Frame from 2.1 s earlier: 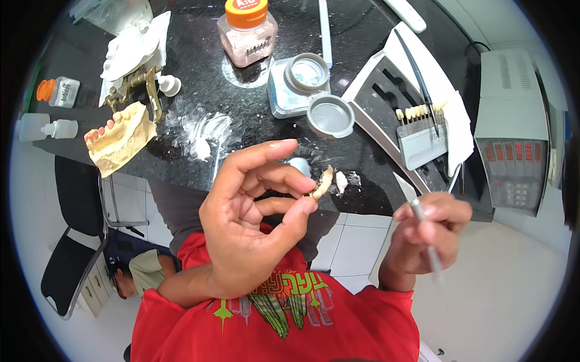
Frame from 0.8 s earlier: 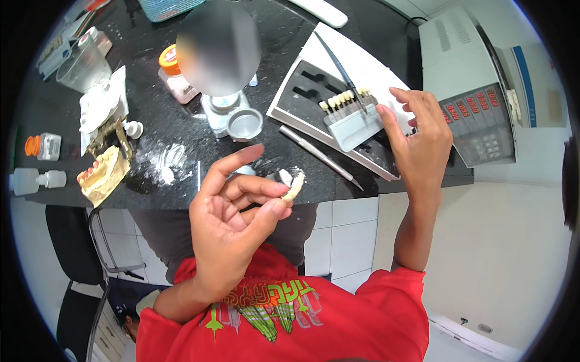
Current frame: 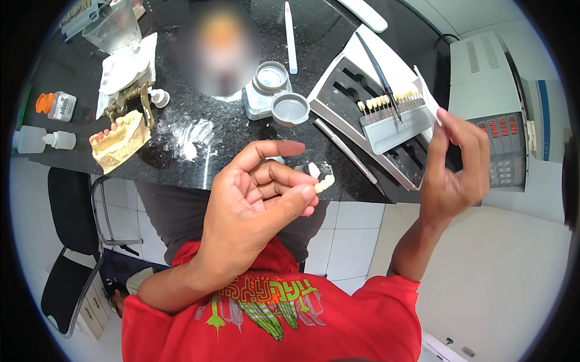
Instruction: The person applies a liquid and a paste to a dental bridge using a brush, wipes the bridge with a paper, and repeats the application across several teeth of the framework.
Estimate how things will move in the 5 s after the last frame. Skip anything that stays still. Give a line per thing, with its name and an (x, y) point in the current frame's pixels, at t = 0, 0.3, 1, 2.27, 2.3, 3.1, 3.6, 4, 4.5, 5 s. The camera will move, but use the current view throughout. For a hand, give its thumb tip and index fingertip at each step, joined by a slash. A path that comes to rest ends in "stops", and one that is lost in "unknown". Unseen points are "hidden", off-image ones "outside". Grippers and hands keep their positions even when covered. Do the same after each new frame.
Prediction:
cream dental bridge: (324, 184) (324, 186) (319, 190) (325, 178) (318, 175) (320, 175) (320, 175) (304, 173) stops
folded white tissue paper: (429, 98) (365, 139) (345, 145) (459, 117) (435, 108) (414, 114) stops
dark-handled brush: (381, 74) (381, 74) (381, 74) (381, 74) (381, 74) (378, 70) (379, 67) (465, 135) (367, 221) (366, 219)
left hand: (307, 187)/(296, 147) (309, 188)/(298, 150) (310, 188)/(300, 154) (300, 185)/(294, 152) (299, 185)/(292, 152) (300, 184)/(295, 155) (302, 187)/(295, 156) (286, 185)/(274, 155) (284, 185)/(267, 160) (283, 185)/(268, 160)
right hand: (440, 124)/(445, 107) (359, 180)/(356, 168) (345, 202)/(335, 188) (475, 127)/(482, 118) (461, 120)/(464, 109) (380, 67)/(388, 53) (378, 64)/(385, 52) (478, 117)/(464, 97) (338, 208)/(354, 200) (335, 207)/(351, 199)

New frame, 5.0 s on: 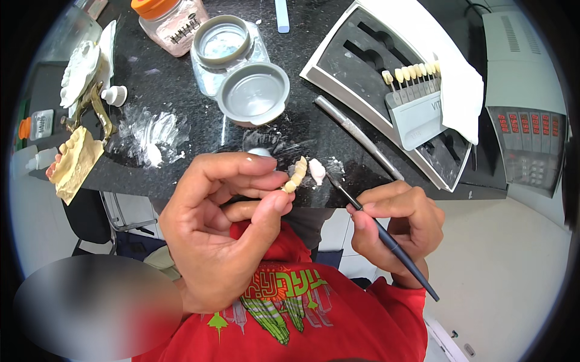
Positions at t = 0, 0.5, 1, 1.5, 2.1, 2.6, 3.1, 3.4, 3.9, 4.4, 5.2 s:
dark-handled brush: (384, 236) (366, 245) (351, 246) (351, 245) (354, 244) (352, 245) (351, 247) (352, 247) (377, 248) (414, 242) (384, 237)
right hand: (347, 213)/(367, 207) (331, 236)/(351, 225) (318, 231)/(336, 222) (318, 230)/(336, 221) (320, 231)/(338, 220) (319, 231)/(338, 222) (319, 231)/(335, 225) (321, 231)/(337, 223) (341, 245)/(377, 233) (384, 207)/(400, 200) (350, 218)/(364, 211)

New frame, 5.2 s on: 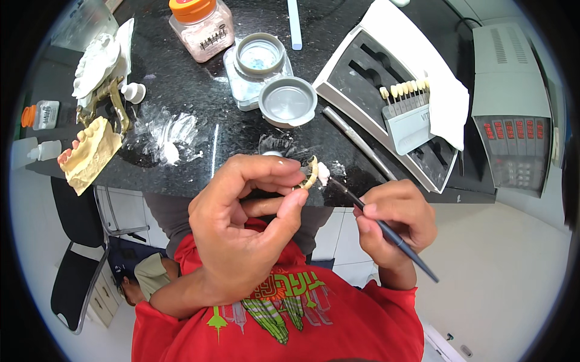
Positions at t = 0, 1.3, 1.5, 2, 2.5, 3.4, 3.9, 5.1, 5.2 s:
cream dental bridge: (312, 176) (315, 177) (315, 178) (317, 177) (336, 187) (336, 193) (336, 196) (355, 202) (355, 202)
folded white tissue paper: (448, 109) (448, 109) (448, 109) (448, 109) (447, 104) (364, 145) (362, 148) (449, 102) (449, 102)
dark-handled brush: (384, 228) (366, 234) (366, 234) (366, 234) (455, 165) (410, 212) (420, 222) (437, 211) (436, 211)
right hand: (351, 216)/(365, 207) (337, 222)/(353, 213) (337, 222)/(354, 213) (339, 226)/(357, 216) (430, 135)/(437, 114) (353, 196)/(350, 192) (366, 201)/(367, 193) (370, 195)/(385, 155) (368, 197)/(383, 158)

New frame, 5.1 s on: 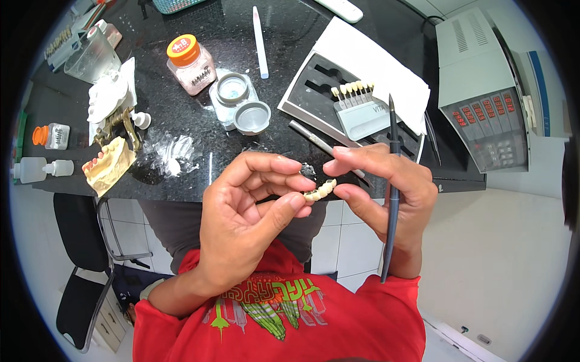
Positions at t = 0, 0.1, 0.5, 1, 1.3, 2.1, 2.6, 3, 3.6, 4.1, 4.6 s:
cream dental bridge: (321, 191) (321, 191) (315, 192) (309, 189) (269, 190) (240, 205) (249, 202) (251, 202) (252, 202) (251, 203) hidden
dark-handled brush: (394, 188) (394, 189) (394, 195) (392, 196) (375, 217) (362, 222) (344, 223) (319, 229) stops
left hand: (299, 196)/(291, 163) (299, 197)/(292, 164) (295, 192)/(295, 156) (302, 202)/(297, 160) (269, 201)/(250, 167) (242, 211)/(215, 190) (251, 209)/(227, 189) stops
right hand: (335, 185)/(336, 148) (334, 187)/(335, 151) (330, 195)/(337, 148) (322, 207)/(340, 156) (405, 279)/(355, 193) (324, 205)/(334, 198) (311, 234)/(324, 208) (286, 232)/(296, 214) stops

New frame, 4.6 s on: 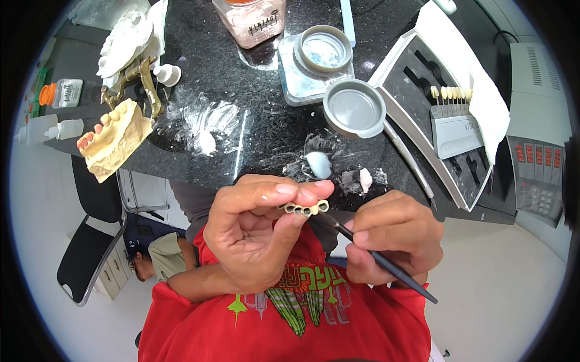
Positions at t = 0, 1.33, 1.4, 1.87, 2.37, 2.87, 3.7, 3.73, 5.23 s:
cream dental bridge: hidden (294, 204) (293, 204) (290, 206) (289, 206) (308, 228) (357, 200) (357, 199) (326, 198)
folded white tissue paper: (489, 119) (489, 119) (489, 119) (489, 119) (489, 119) (489, 119) (463, 120) (458, 121) (439, 131)
dark-handled brush: (381, 258) (370, 262) (367, 262) (363, 262) (360, 261) (471, 264) (468, 220) (467, 219) (416, 247)
right hand: (336, 245)/(358, 234) (330, 252)/(359, 247) (324, 250)/(353, 245) (318, 246)/(346, 236) (315, 249)/(344, 240) (502, 203)/(505, 177) (472, 151)/(481, 140) (469, 150)/(478, 140) (382, 218)/(396, 212)

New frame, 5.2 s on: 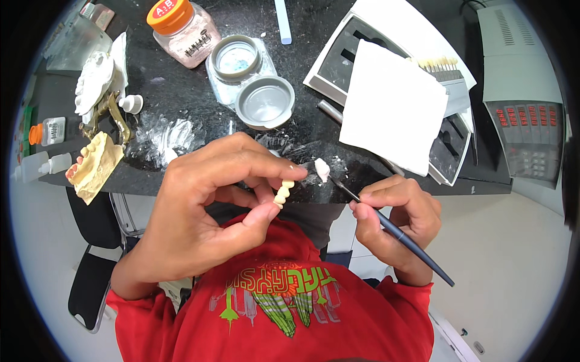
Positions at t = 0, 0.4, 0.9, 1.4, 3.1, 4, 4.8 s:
cream dental bridge: (284, 193) (284, 194) (290, 199) (289, 203) (288, 203) (290, 202) (284, 195)
dark-handled brush: (394, 231) (392, 230) (367, 244) (364, 239) (363, 238) (362, 240) (399, 227)
left hand: (268, 209)/(295, 174) (267, 209)/(296, 174) (275, 212)/(303, 177) (276, 213)/(305, 181) (273, 214)/(304, 182) (273, 214)/(304, 182) (269, 209)/(297, 175)
right hand: (354, 206)/(366, 197) (357, 205)/(365, 198) (331, 237)/(350, 226) (326, 229)/(338, 219) (326, 233)/(339, 220) (325, 234)/(337, 220) (364, 209)/(372, 198)

